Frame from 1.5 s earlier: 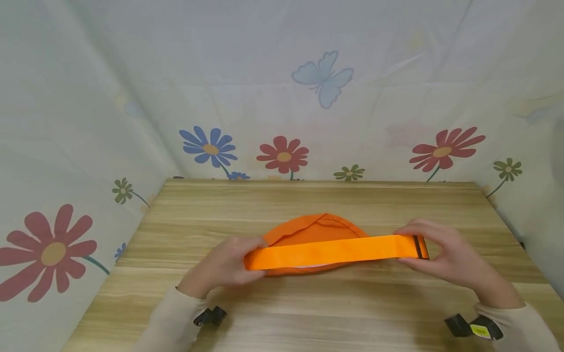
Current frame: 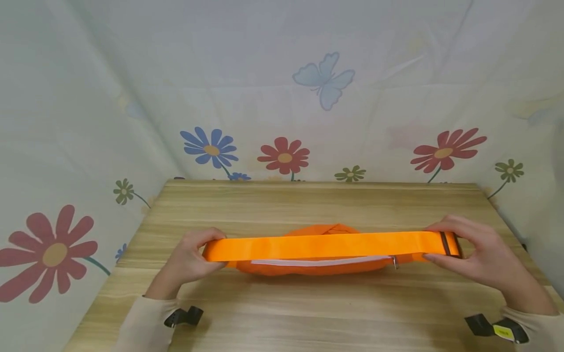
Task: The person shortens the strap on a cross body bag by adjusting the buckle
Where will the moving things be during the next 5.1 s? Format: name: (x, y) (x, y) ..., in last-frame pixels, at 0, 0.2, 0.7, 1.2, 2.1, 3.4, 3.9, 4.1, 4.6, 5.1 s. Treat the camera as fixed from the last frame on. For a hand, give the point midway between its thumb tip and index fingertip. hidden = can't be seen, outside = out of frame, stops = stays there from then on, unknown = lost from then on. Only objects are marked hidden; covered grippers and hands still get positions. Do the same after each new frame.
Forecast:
orange cross body bag: (322, 250) (322, 251) (323, 251) (334, 258) (326, 245) (321, 239) stops
left hand: (225, 251) (226, 251) (228, 250) (222, 251) (212, 236) (219, 237) (223, 256) (225, 258) (227, 263) (227, 263)
right hand: (412, 247) (415, 249) (416, 249) (418, 247) (429, 239) (414, 235) (408, 253) (406, 257) (403, 261) (403, 262)

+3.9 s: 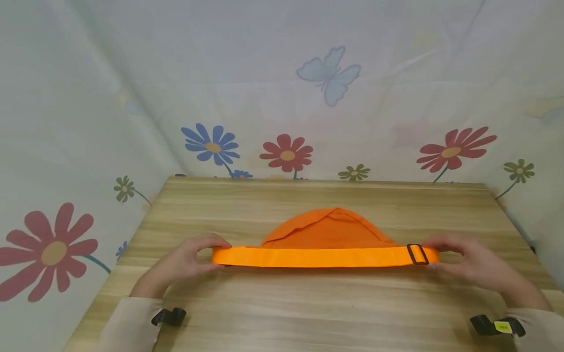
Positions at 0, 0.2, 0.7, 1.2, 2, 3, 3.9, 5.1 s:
left hand: (224, 256) (226, 258) (229, 262) (229, 263) (228, 265) (230, 262) (227, 270) (229, 277)
right hand: (413, 254) (411, 259) (407, 262) (408, 264) (408, 264) (411, 265) (411, 268) (410, 271)

